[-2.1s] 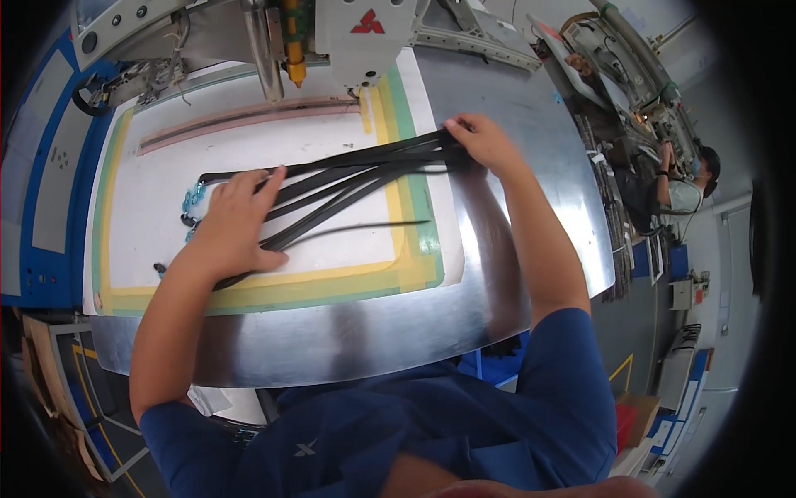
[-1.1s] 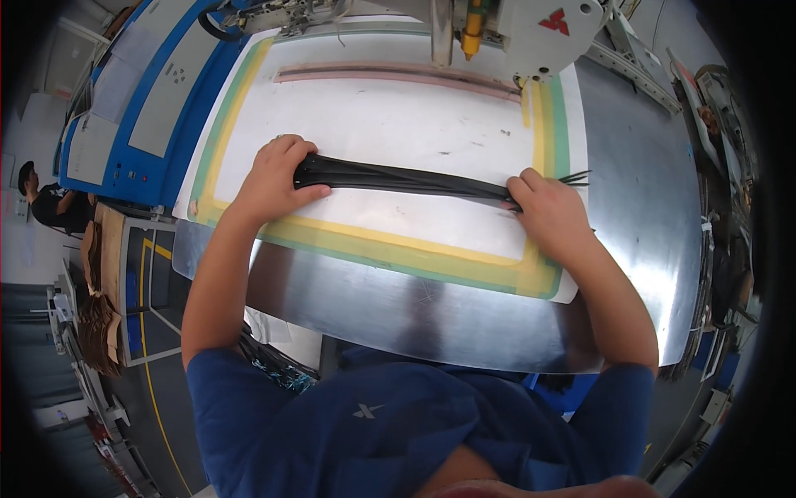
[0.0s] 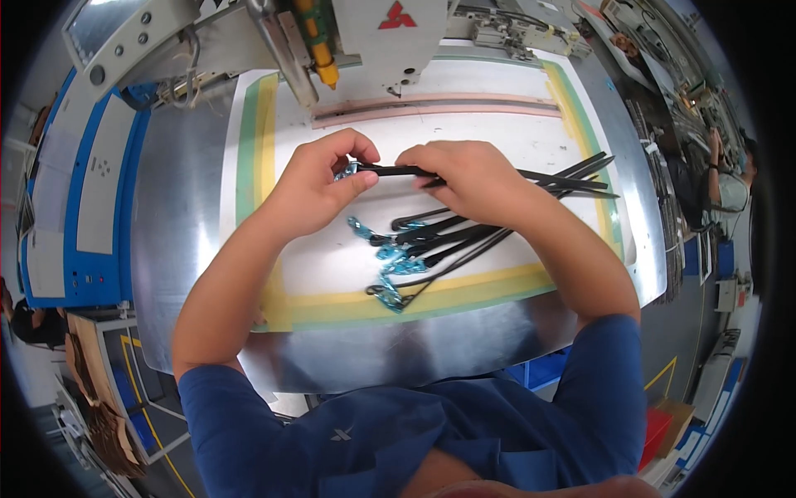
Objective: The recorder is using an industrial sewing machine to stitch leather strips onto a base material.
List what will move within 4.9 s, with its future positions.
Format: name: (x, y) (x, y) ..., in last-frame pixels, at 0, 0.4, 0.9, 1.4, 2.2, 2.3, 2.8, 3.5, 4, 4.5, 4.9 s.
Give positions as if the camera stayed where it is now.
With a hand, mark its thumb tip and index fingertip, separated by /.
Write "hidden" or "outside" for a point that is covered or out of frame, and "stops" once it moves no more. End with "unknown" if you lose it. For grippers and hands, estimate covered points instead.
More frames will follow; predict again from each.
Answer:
single black strap with blue clasp: (485, 173) (484, 144) (505, 103) (505, 102) (506, 104) (507, 103) (504, 104) (505, 102) (488, 104) (500, 106) (495, 105)
small thread snips: (433, 184) (444, 170) hidden hidden hidden hidden hidden hidden hidden hidden hidden
left hand: (372, 183)/(367, 166) (411, 141)/(402, 102) (393, 125)/(386, 102) (387, 126)/(390, 103) (376, 120)/(395, 107) (377, 120)/(395, 107) (374, 122)/(393, 109) (368, 124)/(392, 109) (369, 124)/(390, 107) (371, 124)/(390, 108) (376, 121)/(399, 104)
right hand: (426, 187)/(408, 160) (451, 165)/(436, 158) (449, 110)/(431, 103) (445, 108)/(429, 103) (450, 109)/(418, 105) (448, 110)/(417, 106) (436, 111)/(413, 112) (438, 107)/(452, 80) (569, 112)/(587, 94) (604, 121)/(604, 116) (587, 120)/(588, 121)

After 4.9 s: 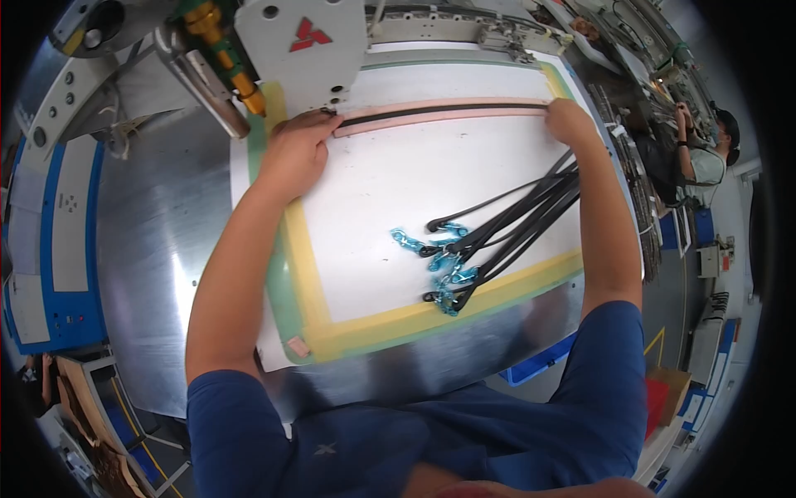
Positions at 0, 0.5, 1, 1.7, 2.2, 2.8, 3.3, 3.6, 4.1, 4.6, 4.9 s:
small thread snips: hidden (376, 136) (372, 138) (367, 140) (370, 139) (373, 136) (373, 136) (377, 134) (422, 125) (426, 125) (468, 120)
left hand: (315, 142)/(337, 120) (305, 153)/(322, 131) (322, 151)/(324, 120) (321, 148)/(324, 124) (323, 146)/(326, 124) (325, 146)/(327, 124) (330, 147)/(336, 125) (329, 148)/(336, 126) (353, 150)/(343, 127) (385, 148)/(362, 116) (390, 146)/(367, 114)
right hand: (545, 112)/(546, 113) (386, 138)/(372, 125) (386, 134)/(374, 128) (384, 137)/(370, 126) (382, 139)/(372, 126) (384, 134)/(372, 124) (383, 135)/(374, 123) (390, 133)/(376, 119) (438, 125)/(416, 109) (444, 124)/(422, 109) (483, 122)/(460, 107)

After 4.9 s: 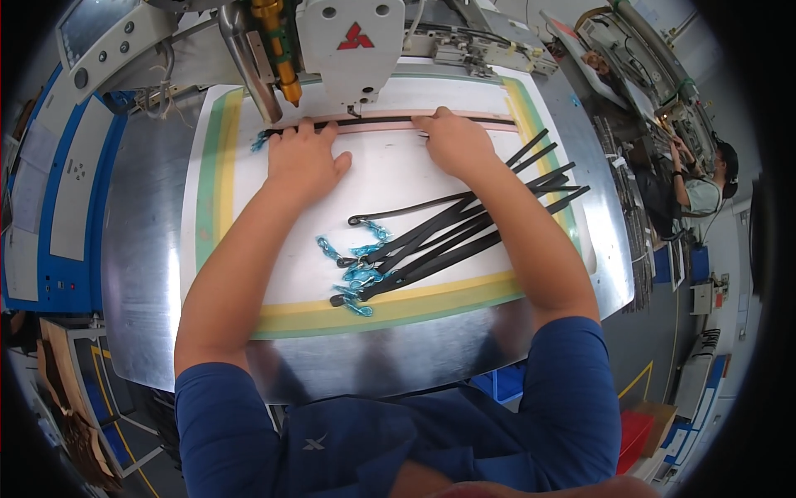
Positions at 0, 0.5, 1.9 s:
small thread snips: (424, 136) (417, 138) (482, 140)
left hand: (341, 156)/(327, 126) (375, 151)/(360, 125) (432, 155)/(410, 129)
right hand: (437, 137)/(419, 122) (432, 138)/(415, 122) (499, 142)/(480, 124)

